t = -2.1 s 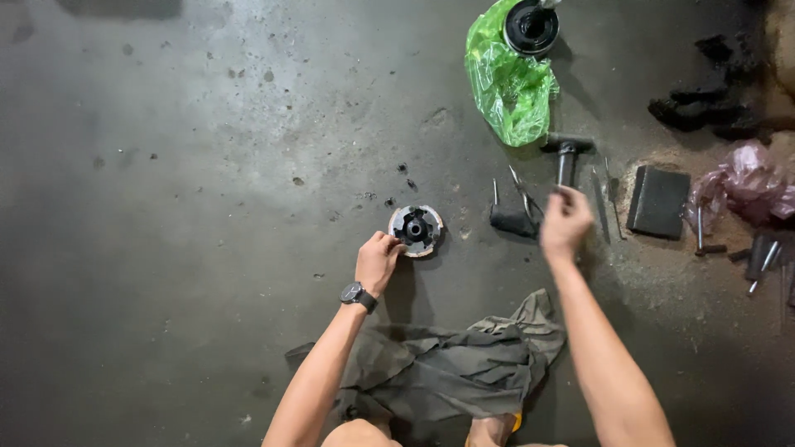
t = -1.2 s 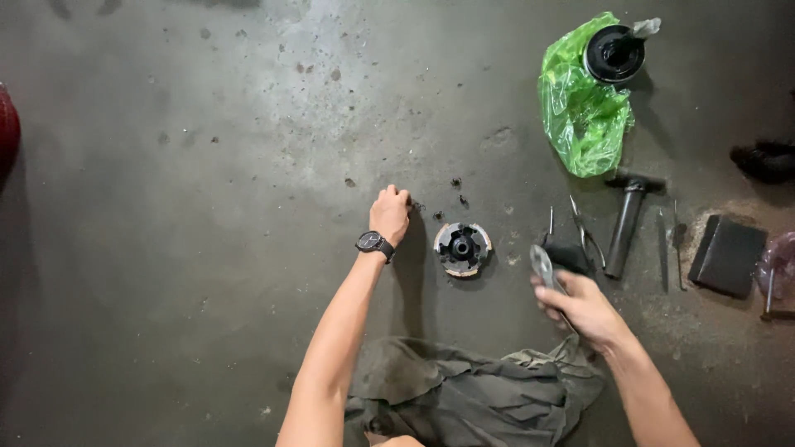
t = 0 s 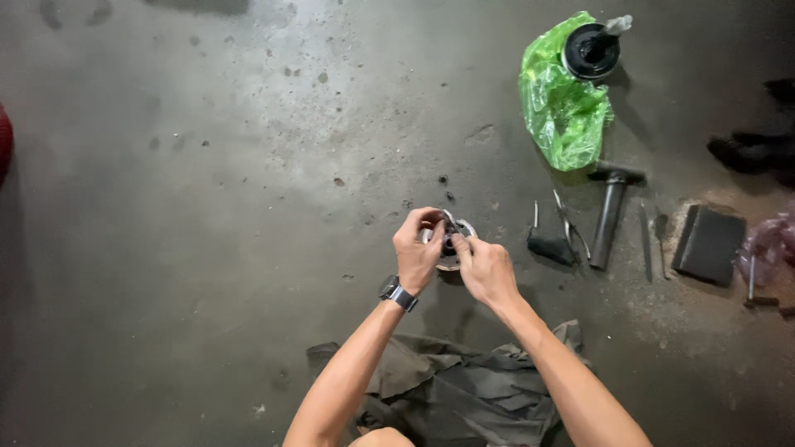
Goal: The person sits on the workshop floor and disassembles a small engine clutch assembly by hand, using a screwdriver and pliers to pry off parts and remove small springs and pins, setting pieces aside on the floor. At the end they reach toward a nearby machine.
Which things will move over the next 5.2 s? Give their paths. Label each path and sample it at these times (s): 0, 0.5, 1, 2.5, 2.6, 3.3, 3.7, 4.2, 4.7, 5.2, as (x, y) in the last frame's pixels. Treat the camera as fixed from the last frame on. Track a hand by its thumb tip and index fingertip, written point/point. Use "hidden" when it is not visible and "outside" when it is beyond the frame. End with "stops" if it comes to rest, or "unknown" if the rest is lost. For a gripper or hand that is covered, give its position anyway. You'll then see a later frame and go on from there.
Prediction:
slip-joint pliers: (457, 228) (464, 226) (468, 231) (495, 221) (494, 220) (486, 224) (477, 235) (467, 241) stops
small metal retaining clip: (443, 219) (449, 217) (454, 223) (459, 231) (461, 231) (468, 237) (456, 232) stops
left hand: (441, 221)/(437, 210) (447, 224)/(443, 217) (453, 231)/(448, 223) (448, 229)/(453, 231) (449, 232)/(453, 235) (459, 238)/(465, 239) (448, 233)/(454, 239) (453, 239)/(448, 230) stops
right hand: (457, 237)/(465, 251) (463, 237)/(467, 244) (466, 240)/(471, 253) (492, 229)/(478, 234) (489, 228)/(475, 233) (481, 236)/(472, 249) (484, 239)/(467, 252) (465, 251)/(473, 270) (468, 253)/(470, 271) (463, 255)/(467, 263)

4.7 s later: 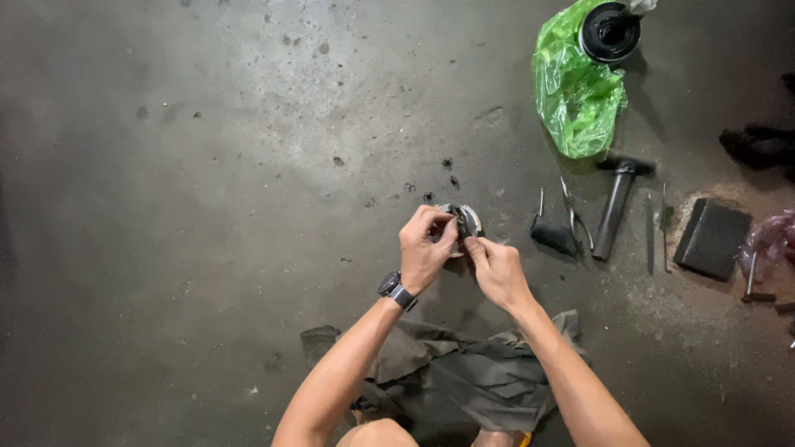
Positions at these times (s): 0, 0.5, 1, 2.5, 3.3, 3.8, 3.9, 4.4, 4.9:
slip-joint pliers: (467, 227) (465, 228) (467, 228) (484, 218) (487, 239) (480, 239) (472, 225) (453, 228) (504, 211)
small metal retaining clip: (455, 217) (454, 218) (455, 219) (430, 232) (453, 216) (454, 217) (445, 205) (428, 204) (453, 215)
left hand: (453, 223)/(448, 219) (454, 224)/(448, 216) (455, 226)/(448, 220) (428, 232)/(426, 230) (453, 214)/(447, 214) (453, 218)/(447, 217) (444, 209)/(442, 209) (422, 201)/(423, 198) (452, 217)/(447, 216)
right hand: (469, 239)/(470, 257) (464, 240)/(467, 249) (467, 239)/(475, 255) (483, 230)/(485, 235) (490, 239)/(483, 236) (484, 236)/(475, 235) (476, 240)/(473, 240) (455, 238)/(472, 246) (510, 223)/(497, 227)

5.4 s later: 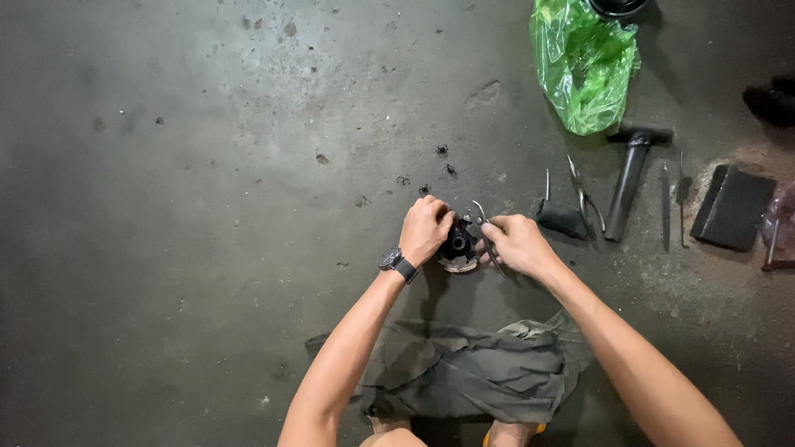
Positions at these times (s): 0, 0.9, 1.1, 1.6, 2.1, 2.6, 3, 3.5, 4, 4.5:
slip-joint pliers: (483, 228) (477, 225) (477, 225) (477, 226) (475, 224) (476, 225) (478, 225) (465, 203) (491, 183) (530, 177)
left hand: (451, 214)/(444, 214) (450, 225)/(448, 213) (450, 226)/(447, 213) (450, 226)/(448, 214) (449, 225)/(448, 212) (450, 225)/(449, 212) (450, 225)/(450, 213) (463, 274)/(442, 219) (466, 267)/(489, 229) (392, 174)/(394, 166)
right hand: (486, 225)/(482, 229) (474, 218)/(480, 236) (474, 219)/(482, 235) (472, 219)/(482, 235) (471, 220)/(482, 234) (473, 221)/(486, 232) (470, 219)/(483, 230) (464, 215)/(472, 222) (498, 189)/(493, 198) (511, 190)/(504, 188)

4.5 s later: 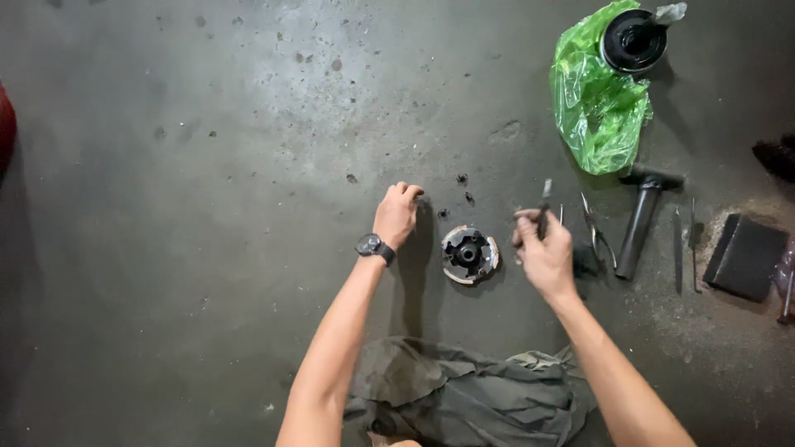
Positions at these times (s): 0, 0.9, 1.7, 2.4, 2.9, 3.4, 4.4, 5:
slip-joint pliers: (544, 209) (478, 241) (478, 244) (498, 243) (515, 246) (507, 246) (498, 243) (496, 243)
small metal retaining clip: (420, 197) (468, 230) (471, 235) (481, 246) (475, 223) (476, 231) hidden hidden
left hand: (413, 197)/(416, 190) (464, 231)/(463, 228) (469, 239)/(464, 236) (473, 245)/(474, 246) (475, 224)/(472, 223) (470, 237)/(473, 226) stops
right hand: (525, 218)/(518, 217) (480, 250)/(473, 261) (484, 251)/(483, 264) (492, 249)/(487, 260) (507, 251)/(499, 262) (505, 246)/(505, 238) (494, 231)/(499, 252) (493, 233)/(499, 250)

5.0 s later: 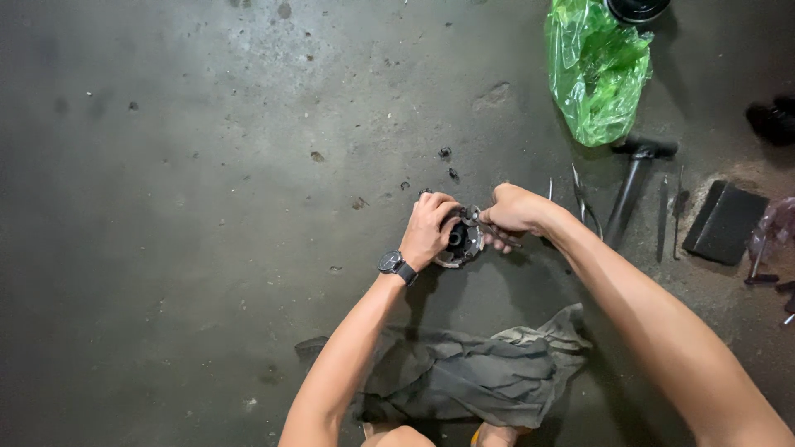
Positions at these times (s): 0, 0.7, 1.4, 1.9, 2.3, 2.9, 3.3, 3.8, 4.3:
slip-joint pliers: (484, 225) (484, 223) (516, 200) (468, 229) (470, 233) (473, 235) (503, 225) stops
small metal retaining clip: (405, 185) (405, 185) (401, 173) (451, 213) (462, 226) (466, 231) (470, 230) (481, 241) (475, 237)
left hand: (457, 220)/(459, 207) (457, 221)/(459, 208) (394, 180)/(399, 174) (443, 218)/(445, 206) (457, 229)/(456, 223) (462, 232)/(459, 227) (457, 230)/(464, 230) (470, 244)/(476, 236) (463, 240)/(468, 244)
right hand: (480, 215)/(487, 233) (486, 218)/(493, 235) (505, 216)/(498, 218) (471, 241)/(461, 249) (470, 247)/(465, 262) (477, 244)/(478, 261) (493, 236)/(480, 240) (491, 244)/(483, 247) (493, 238)/(486, 248)

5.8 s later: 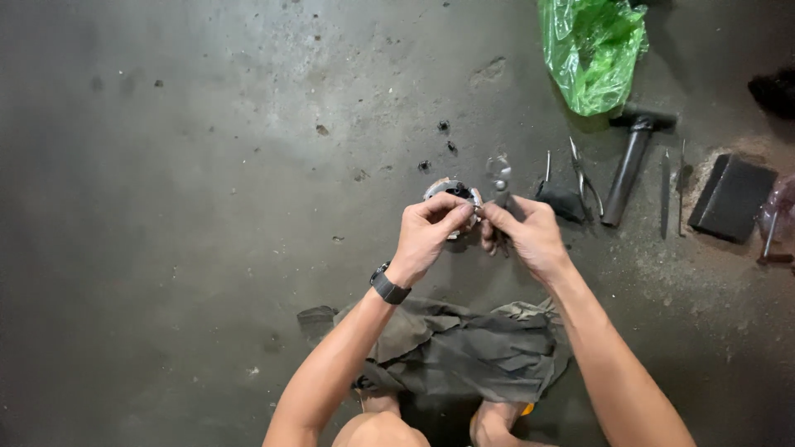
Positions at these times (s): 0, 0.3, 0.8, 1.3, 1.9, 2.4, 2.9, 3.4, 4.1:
slip-joint pliers: (501, 189) (511, 196) (514, 197) (508, 189) (499, 199) (495, 209) (474, 213) (470, 206) (469, 198)
small metal retaining clip: (477, 207) (484, 216) (486, 221) (467, 199) (444, 182) (452, 182) (449, 188) hidden hidden
left hand: (465, 209)/(470, 211) (469, 214)/(475, 220) (469, 217)/(477, 225) (460, 201)/(464, 200) (442, 183)/(438, 181) (451, 183)/(443, 182) (445, 198)/(446, 184) stops
right hand: (489, 209)/(484, 218) (497, 214)/(492, 225) (503, 218)/(493, 221) (496, 204)/(486, 213) (492, 209)/(488, 210) (495, 219)/(485, 232) (481, 205)/(473, 213) (474, 193)/(475, 211) (469, 192)/(475, 211)

